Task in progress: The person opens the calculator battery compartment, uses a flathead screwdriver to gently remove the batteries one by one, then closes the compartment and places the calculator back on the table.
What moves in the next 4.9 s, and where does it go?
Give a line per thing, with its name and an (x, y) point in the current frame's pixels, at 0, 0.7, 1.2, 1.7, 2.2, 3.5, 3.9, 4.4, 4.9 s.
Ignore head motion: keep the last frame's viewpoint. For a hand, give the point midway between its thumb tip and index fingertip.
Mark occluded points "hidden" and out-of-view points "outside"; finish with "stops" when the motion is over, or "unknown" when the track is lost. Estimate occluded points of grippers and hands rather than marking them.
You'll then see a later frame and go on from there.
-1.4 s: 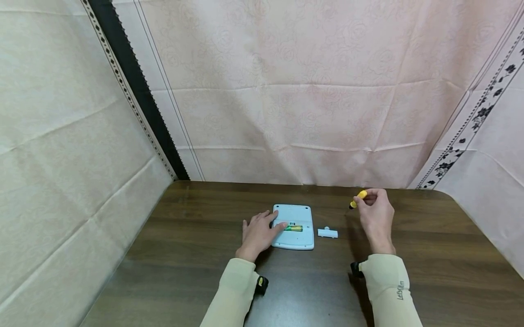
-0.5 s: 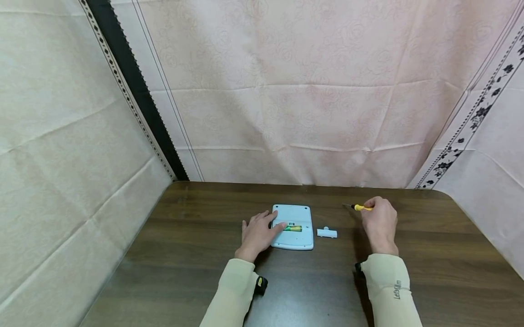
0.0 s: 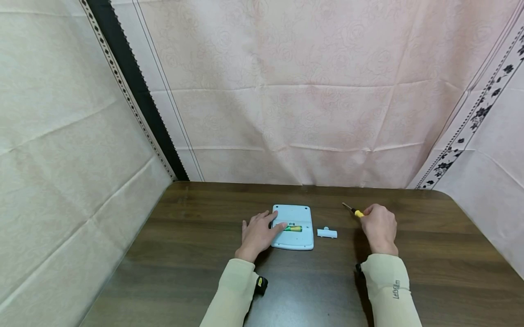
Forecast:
right hand: (363, 217) (362, 225) (361, 227) (355, 220) (321, 211) (285, 230) stops

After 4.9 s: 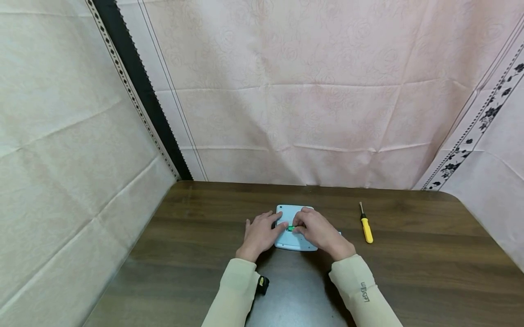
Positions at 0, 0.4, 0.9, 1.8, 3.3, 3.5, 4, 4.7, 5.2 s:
green and yellow battery: (293, 229) (299, 219) (311, 210) (323, 210) (325, 215) (325, 215) (326, 216) stops
right hand: (292, 229) (298, 221) (311, 210) (321, 210) (325, 215) (325, 216) (326, 217) stops

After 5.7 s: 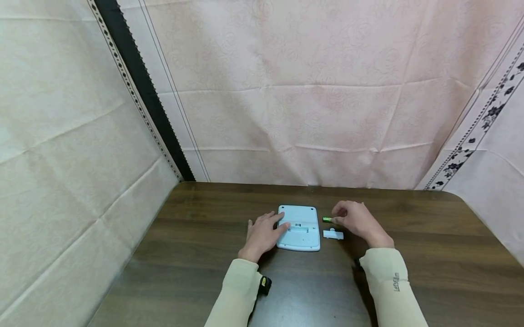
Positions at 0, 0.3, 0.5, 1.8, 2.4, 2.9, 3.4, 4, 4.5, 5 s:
light blue battery cover: (333, 234) (333, 234) (333, 235) (329, 225) (311, 221) (299, 225) (297, 228) stops
right hand: (331, 219) (331, 224) (330, 227) (329, 220) (311, 215) (299, 221) stops

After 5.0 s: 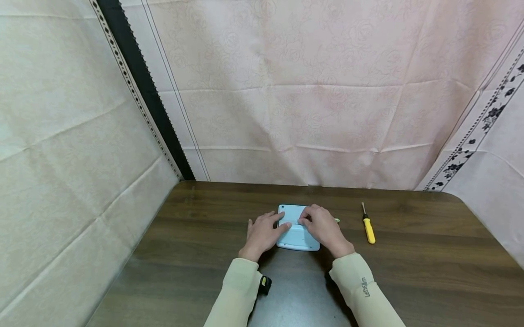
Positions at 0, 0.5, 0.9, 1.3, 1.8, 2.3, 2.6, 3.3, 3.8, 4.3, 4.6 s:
light blue calculator: (298, 228) (298, 228) (298, 228) (298, 227) (298, 228) (297, 224) (299, 218) (296, 209) (296, 207) (295, 210) (295, 211)
left hand: (285, 218) (285, 218) (284, 217) (282, 214) (276, 217) (277, 217) (278, 212) (275, 206) stops
right hand: (298, 223) (299, 223) (304, 222) (309, 222) (309, 220) (308, 215) (314, 207) stops

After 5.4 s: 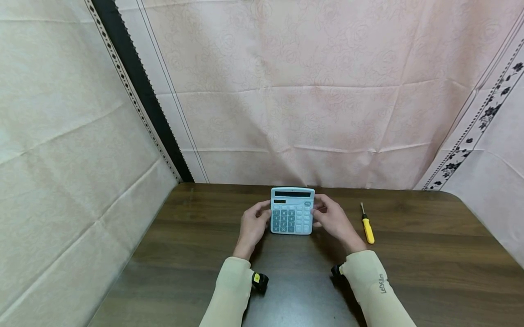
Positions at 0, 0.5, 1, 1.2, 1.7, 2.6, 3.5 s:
left hand: (269, 206) (269, 209) (269, 212) (270, 213) stops
right hand: (309, 204) (308, 206) (307, 210) (307, 211) (307, 214) stops

